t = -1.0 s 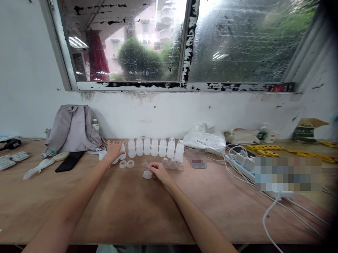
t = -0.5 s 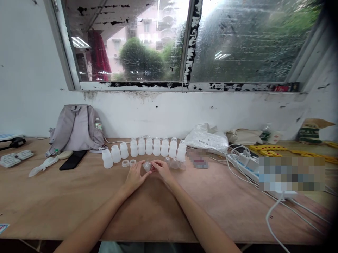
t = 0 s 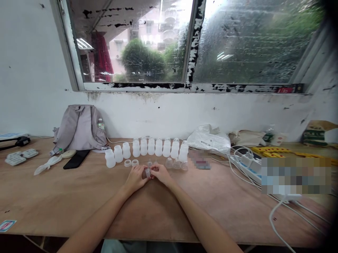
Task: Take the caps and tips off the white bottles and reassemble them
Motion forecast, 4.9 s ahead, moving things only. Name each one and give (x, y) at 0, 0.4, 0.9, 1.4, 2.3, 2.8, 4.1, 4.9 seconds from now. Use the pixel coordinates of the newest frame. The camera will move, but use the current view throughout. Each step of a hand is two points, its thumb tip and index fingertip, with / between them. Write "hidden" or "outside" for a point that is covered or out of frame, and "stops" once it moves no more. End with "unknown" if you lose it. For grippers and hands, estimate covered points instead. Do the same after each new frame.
white baby bottle: (136, 149) (136, 149) (136, 149) (136, 149) (136, 149) (136, 149) (138, 148) (153, 169)
white screw ring: (148, 172) (148, 172) (147, 171) (141, 171) (131, 170) (136, 165) (142, 163) (142, 163)
clear silicone nipple: (149, 171) (149, 171) (149, 170) (159, 165) stops
clear dome cap: (136, 141) (136, 141) (136, 141) (136, 141) (136, 141) (136, 141) (137, 141) (155, 162)
white screw ring: (136, 145) (136, 145) (136, 145) (136, 145) (136, 145) (136, 145) hidden (155, 164)
left hand: (151, 177)/(149, 169) (151, 177)/(149, 170) (150, 176)/(149, 169) (145, 175)/(142, 168) (132, 172)/(130, 166) (137, 169)/(135, 169) (140, 144)/(139, 138) (159, 171)/(155, 162)
right hand: (150, 172)/(150, 170) (151, 172)/(150, 171) (152, 172)/(149, 170) (161, 167)/(157, 163) (162, 165)/(161, 160) (162, 165)/(161, 158) (167, 160)/(164, 157) (156, 158)/(153, 158)

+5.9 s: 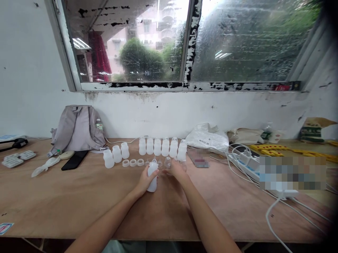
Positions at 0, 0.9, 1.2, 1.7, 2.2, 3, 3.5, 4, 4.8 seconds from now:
white baby bottle: (152, 179) (150, 184) (146, 182) (144, 180) (148, 178) (148, 169) (138, 150) (133, 148) (133, 149)
white screw ring: (153, 166) (154, 170) (152, 167) (151, 165) (155, 159) (157, 159) (157, 162) (148, 175) (147, 175)
clear silicone nipple: (154, 161) (154, 162) (154, 162) (155, 160) (158, 155) (159, 155) (159, 160) (149, 171) (148, 172)
left hand: (158, 170)/(156, 169) (158, 183)/(158, 178) (150, 177)/(157, 178) (145, 169)/(156, 173) (147, 163)/(157, 171) (152, 174)/(149, 161) (140, 146)/(138, 142) (134, 144)/(133, 143) (132, 144)/(133, 139)

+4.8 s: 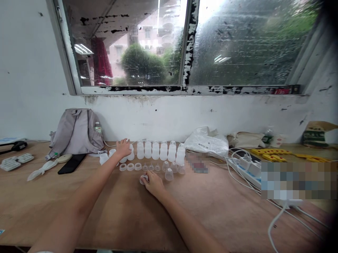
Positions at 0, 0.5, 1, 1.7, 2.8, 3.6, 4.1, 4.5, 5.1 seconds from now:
white baby bottle: (140, 151) (140, 151) (140, 151) (140, 151) (141, 151) (142, 174) (147, 180) stops
white screw ring: (143, 180) (142, 177) (136, 181) (119, 175) hidden (120, 174) stops
clear silicone nipple: (145, 177) (144, 176) (138, 179) (146, 174) (145, 173) hidden hidden hidden hidden
clear dome cap: (140, 144) (140, 144) (140, 144) (140, 144) (140, 143) (142, 163) (150, 164) stops
white screw ring: (140, 148) (140, 148) (140, 148) (140, 148) hidden (142, 167) (149, 169) stops
left hand: (130, 148)/(131, 142) (141, 184)/(146, 173) (137, 185)/(137, 178) (122, 176)/(119, 170) (144, 145)/(141, 140) (144, 168)/(141, 159) (152, 172)/(151, 166) (148, 170)/(154, 175) (151, 172)/(150, 173)
right hand: (143, 178)/(144, 176) (146, 178)/(144, 175) (144, 181)/(141, 176) (148, 175)/(148, 175) (150, 174)/(147, 172) (153, 162)/(149, 161) (149, 162)/(149, 163) (152, 161)/(150, 165) (149, 159)/(150, 163)

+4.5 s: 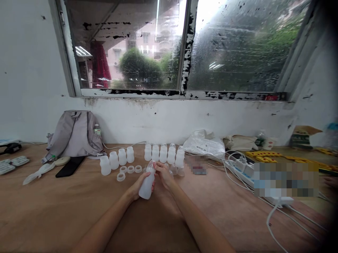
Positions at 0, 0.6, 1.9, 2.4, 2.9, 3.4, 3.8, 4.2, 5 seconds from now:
white baby bottle: (146, 186) (146, 183) (149, 177) (149, 178) (149, 187) (147, 186) (152, 188) (151, 182) (146, 166)
clear dome cap: (151, 166) (151, 166) (177, 174) stops
white screw ring: (151, 171) (149, 170) (151, 172) (152, 171) (153, 175) (151, 169) (155, 172) (160, 167) (161, 169)
clear silicone nipple: hidden hidden (153, 169) (154, 169) (153, 167) (153, 165) (157, 168) (163, 164) (164, 165)
left hand: (150, 172)/(155, 177) (152, 173)/(152, 175) (155, 179)/(150, 171) (155, 182)/(150, 173) (156, 189)/(156, 182) (151, 176)/(155, 177) (153, 175)/(159, 179) (155, 180)/(153, 172) (149, 162)/(148, 156)
right hand: (154, 163)/(151, 166) (151, 161)/(151, 165) (176, 173)/(177, 171) (148, 171)/(153, 172) (150, 169)/(156, 176) (159, 162)/(157, 166) (158, 163)/(158, 167) (164, 160)/(163, 162) (166, 161)/(163, 164)

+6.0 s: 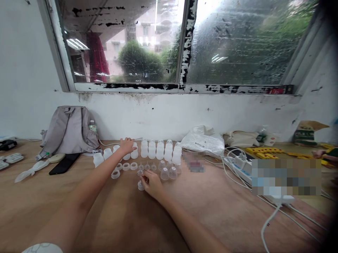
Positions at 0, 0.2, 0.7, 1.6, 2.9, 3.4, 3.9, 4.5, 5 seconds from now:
white baby bottle: (144, 150) (144, 150) (144, 150) (144, 150) (144, 150) (144, 150) (142, 174) (145, 180) (148, 186)
white screw ring: (142, 186) (142, 174) (139, 176) (130, 178) (124, 173) stops
clear silicone nipple: (142, 180) (144, 171) (142, 174) (147, 172) stops
clear dome cap: (144, 143) (144, 143) (144, 143) (144, 143) (144, 143) (145, 142) (143, 167) (149, 166) (178, 150)
white screw ring with nipple: (144, 145) (144, 145) (144, 145) (144, 145) (144, 145) (145, 145) (143, 169) (148, 170) (150, 173)
left hand: (136, 146)/(135, 141) (139, 149)/(140, 146) (142, 182)/(141, 172) (132, 181)/(130, 174) (137, 155)/(137, 147) (147, 144)/(146, 140) (143, 171)/(143, 161) (151, 174)/(149, 168) (153, 176)/(153, 175)
right hand: (142, 177)/(141, 180) (148, 169)/(145, 172) (142, 176)/(143, 174) (149, 174)/(149, 169) (152, 175)/(147, 172) (153, 174)/(148, 170) (154, 164)/(150, 164) (150, 163)/(148, 164) (180, 148)/(177, 147)

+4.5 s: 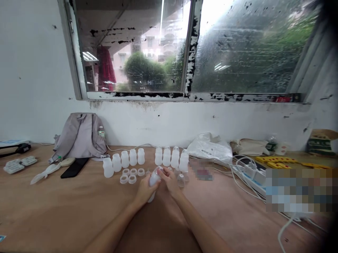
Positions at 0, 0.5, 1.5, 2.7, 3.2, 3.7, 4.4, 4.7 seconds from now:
white baby bottle: (153, 187) (156, 193) (156, 189) (149, 166) (147, 164) (146, 163) (149, 159) (150, 153)
clear dome cap: (158, 172) (186, 157) (188, 180) (183, 174) (183, 174) (183, 174) (183, 174) hidden
white screw ring with nipple: (156, 176) (158, 180) (159, 177) (155, 150) (153, 159) (153, 157) (158, 150) (158, 153)
left hand: (160, 181)/(158, 175) (162, 183)/(161, 182) (163, 187)/(159, 178) (156, 163)/(159, 161) (151, 169)/(150, 163) (152, 162)/(150, 162) (152, 156)/(150, 152) (153, 151)/(150, 148)
right hand: (158, 170)/(156, 170) (188, 155)/(185, 154) (191, 179)/(195, 178) (158, 148)/(155, 145) (154, 158)/(152, 157) (155, 156)/(155, 155) (161, 149)/(162, 151) (161, 151)/(161, 153)

